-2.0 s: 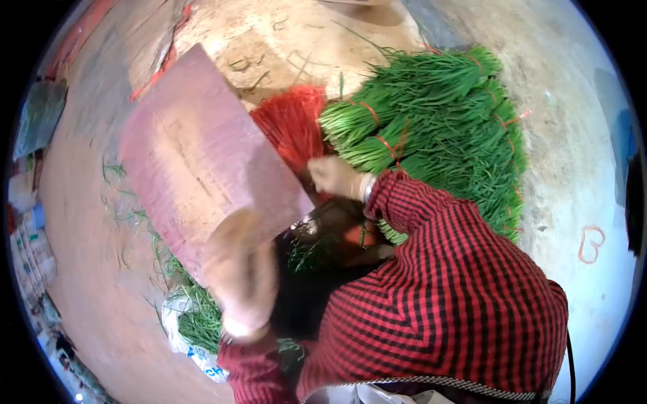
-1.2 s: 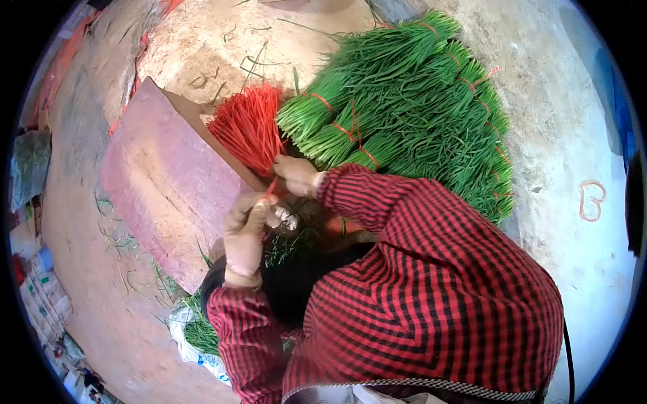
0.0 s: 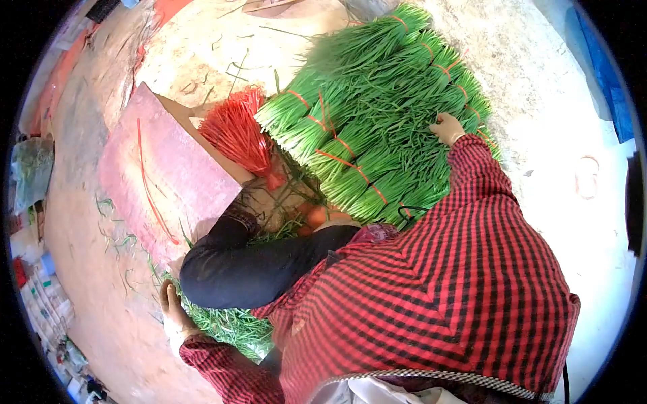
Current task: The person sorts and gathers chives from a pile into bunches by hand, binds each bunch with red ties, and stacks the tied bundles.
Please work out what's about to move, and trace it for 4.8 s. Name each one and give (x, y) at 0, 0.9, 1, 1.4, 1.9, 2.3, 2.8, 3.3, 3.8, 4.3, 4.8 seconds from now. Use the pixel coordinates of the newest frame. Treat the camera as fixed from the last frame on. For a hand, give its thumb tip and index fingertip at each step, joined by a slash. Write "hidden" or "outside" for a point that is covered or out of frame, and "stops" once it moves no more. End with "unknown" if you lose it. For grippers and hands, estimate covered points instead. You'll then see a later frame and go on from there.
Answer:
bunch of green chives: hidden hidden hidden hidden hidden hidden hidden (223, 341) (219, 371) (194, 362) (162, 347)
left hand: (169, 286)/(168, 279) (179, 302)/(179, 293) (180, 303)/(180, 294) (191, 330)/(189, 323) (233, 381)/(232, 376) (261, 361)/(267, 356) (253, 376)/(254, 369) (256, 379)/(258, 379) (261, 378)/(262, 375) (249, 351)/(239, 356) (249, 347)/(234, 345)
right hand: (430, 125)/(439, 120) (401, 109)/(399, 97) (407, 106)/(406, 94) (313, 169)/(317, 173) (195, 372)/(190, 365) (223, 364)/(217, 363) (250, 362)/(240, 362) (253, 351)/(250, 354) (224, 372)/(217, 372) (195, 364)/(194, 361) (134, 360)/(133, 354)

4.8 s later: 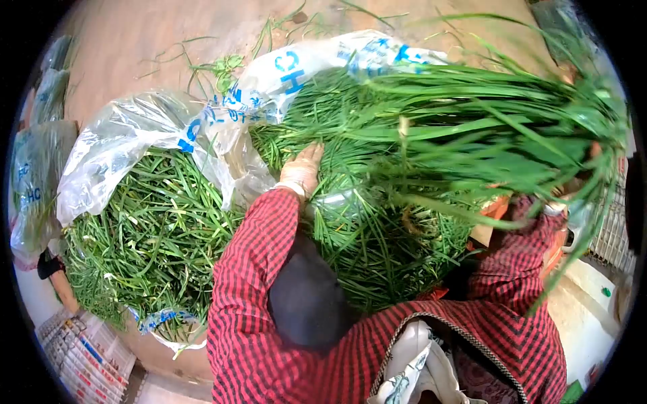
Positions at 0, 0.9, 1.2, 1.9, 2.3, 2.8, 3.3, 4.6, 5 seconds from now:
bunch of green chives: (490, 131) (435, 385) (458, 329) (478, 310) (480, 314) (512, 265) (508, 314) (410, 389) (383, 400)
left hand: (308, 171)/(320, 142) (455, 397)/(469, 366) (460, 328)/(480, 318) (499, 323)/(513, 318) (504, 342)/(514, 332) (488, 341)/(499, 339) (492, 330)/(510, 329) outside outside
right hand: (560, 146)/(548, 125) (429, 402)/(512, 341) (478, 361)/(483, 326) (489, 351)/(502, 304) (502, 349)/(508, 302) (533, 294)/(542, 263) (512, 339)/(533, 312) (506, 327)/(497, 298) (492, 270)/(486, 247)

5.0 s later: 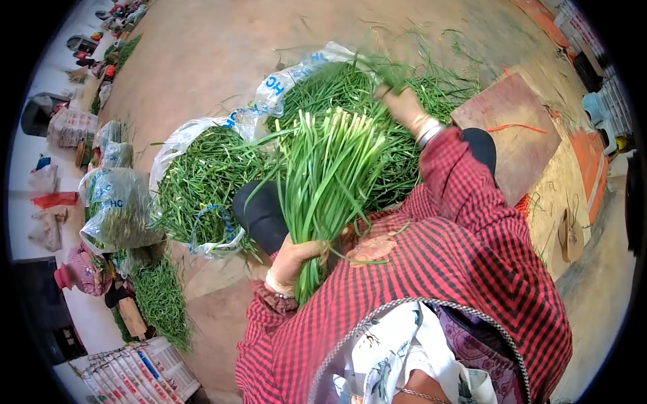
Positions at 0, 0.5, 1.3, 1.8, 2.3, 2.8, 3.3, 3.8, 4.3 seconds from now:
bunch of green chives: (321, 187) (312, 180) (331, 196) (338, 199) (345, 199) (335, 204) (335, 215) (333, 208) (332, 209)
left hand: (326, 246)/(331, 227) (324, 239)/(329, 225) (333, 252)/(330, 223) (332, 257)/(334, 233) (333, 250)/(328, 221) (296, 252)/(308, 207) (288, 247)/(309, 206) (287, 252)/(304, 210) (285, 250)/(302, 212)
right hand: (379, 89)/(383, 90) (363, 135)/(359, 113) (353, 176)/(340, 159) (391, 125)/(390, 123) (347, 166)/(340, 150) (408, 132)/(412, 130) (339, 190)/(341, 183) (385, 157)/(382, 148) (408, 158)/(408, 154)

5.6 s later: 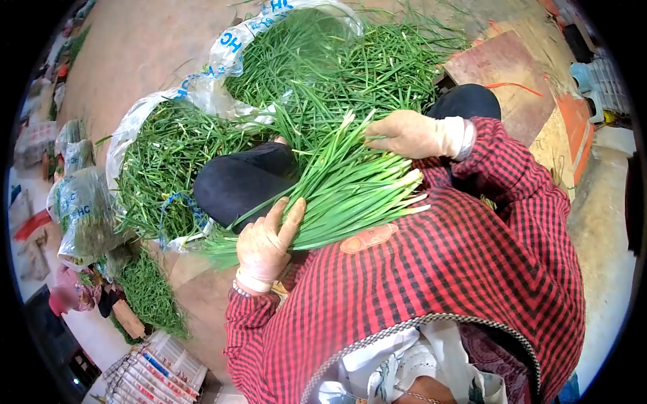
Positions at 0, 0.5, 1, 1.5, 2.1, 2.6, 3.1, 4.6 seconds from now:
bunch of green chives: (339, 197) (330, 179) (330, 183) (322, 167) (274, 139) (291, 147) (299, 137) (280, 113)
left hand: (283, 234)/(302, 200) (274, 231)/(284, 189) (272, 228)/(292, 191) (283, 221)/(280, 176) (295, 208)/(283, 189) (306, 218)/(298, 195) (319, 205)/(307, 178) (302, 180)/(297, 162)
right hand: (370, 147)/(371, 141) (376, 103)/(374, 116) (359, 146)/(362, 147) (370, 69)/(366, 77) (361, 69)/(364, 58) (382, 48)/(382, 42) (318, 130)/(321, 116) (384, 118)/(369, 90)

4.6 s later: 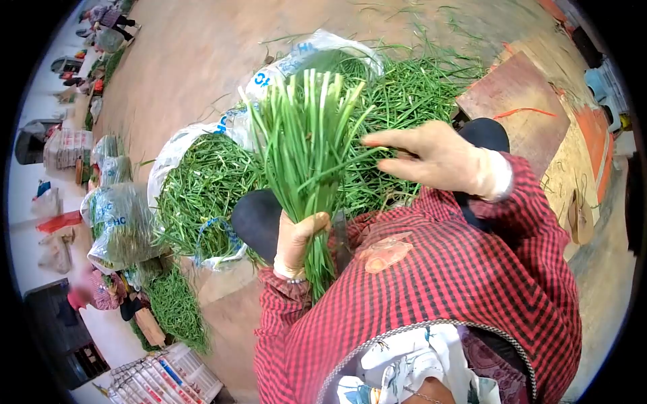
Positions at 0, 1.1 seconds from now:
bunch of green chives: (306, 157) (321, 132)
left hand: (325, 214)/(321, 198) (340, 195)/(313, 154)
right hand: (387, 162)/(376, 138) (361, 133)/(347, 119)

